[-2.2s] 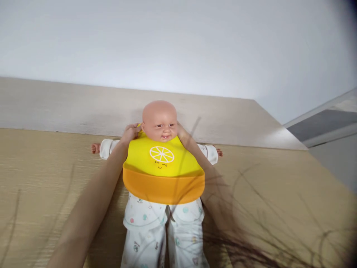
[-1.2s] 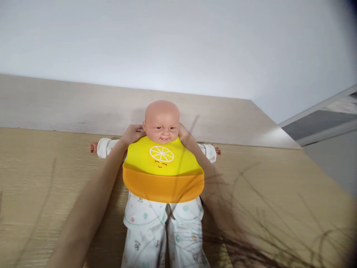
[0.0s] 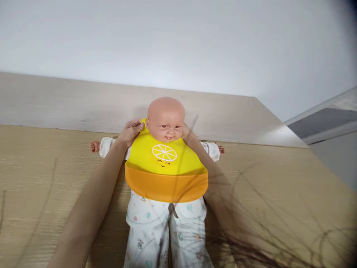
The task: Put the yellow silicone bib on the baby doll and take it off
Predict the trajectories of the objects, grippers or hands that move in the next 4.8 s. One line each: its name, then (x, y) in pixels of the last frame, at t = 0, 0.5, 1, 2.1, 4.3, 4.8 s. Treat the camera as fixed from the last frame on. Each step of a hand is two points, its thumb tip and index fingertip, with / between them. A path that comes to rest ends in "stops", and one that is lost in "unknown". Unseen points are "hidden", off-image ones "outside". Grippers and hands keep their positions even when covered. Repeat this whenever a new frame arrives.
yellow silicone bib: (165, 165) (164, 164) (159, 161) (157, 158) (157, 151) (162, 158)
baby doll in white pajamas: (166, 184) (166, 183) (162, 181) (162, 177) (165, 194) (165, 194)
left hand: (147, 126)/(145, 126) (147, 124)/(145, 122) (144, 119)/(146, 116) (143, 119)/(142, 115) unknown

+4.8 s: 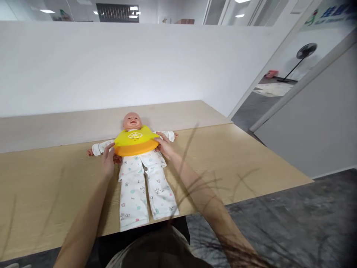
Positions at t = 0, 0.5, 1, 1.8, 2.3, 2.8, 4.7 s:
right hand: (154, 138)/(155, 132) (170, 163)/(170, 160) (173, 170)/(170, 168) (170, 170)/(167, 169) (170, 170)/(168, 169) (170, 170)/(167, 168) (172, 138)/(174, 135)

